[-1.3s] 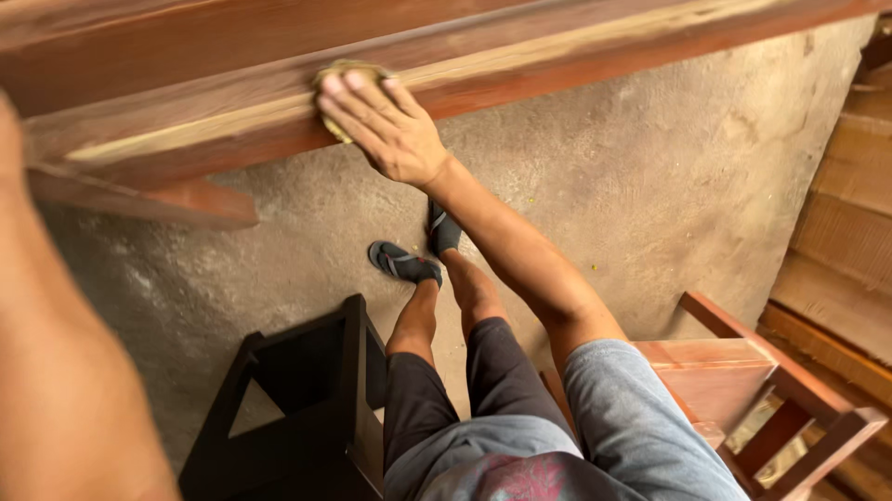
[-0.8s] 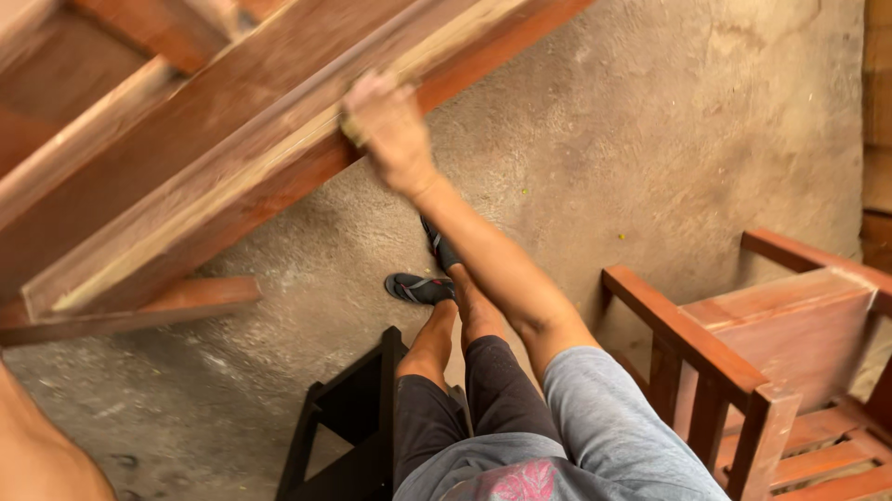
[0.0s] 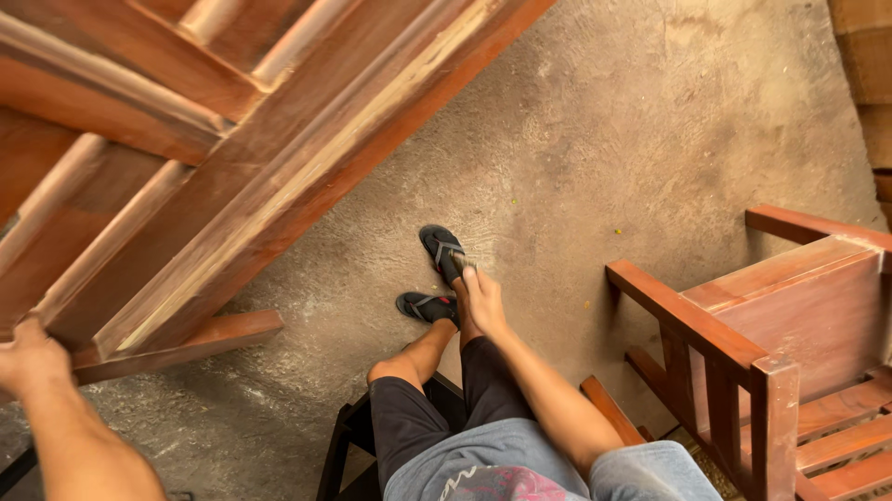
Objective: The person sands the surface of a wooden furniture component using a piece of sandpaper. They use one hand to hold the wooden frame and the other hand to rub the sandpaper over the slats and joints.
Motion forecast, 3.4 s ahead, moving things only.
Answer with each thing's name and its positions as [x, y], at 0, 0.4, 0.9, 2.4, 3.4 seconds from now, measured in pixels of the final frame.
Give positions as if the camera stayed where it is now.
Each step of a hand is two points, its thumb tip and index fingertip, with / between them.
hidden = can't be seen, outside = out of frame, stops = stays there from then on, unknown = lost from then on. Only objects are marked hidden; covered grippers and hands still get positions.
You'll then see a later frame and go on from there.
folded yellowish sandpaper: [464, 267] [361, 245] outside outside outside
long wooden bench with slatted back: [237, 125] [246, 108] outside [46, 207] outside
left hand: [101, 267]/[1, 297] [104, 306]/[25, 334] [162, 330]/[103, 336] [6, 241]/[72, 247] outside
right hand: [466, 267]/[463, 278] [357, 266]/[354, 219] outside outside outside

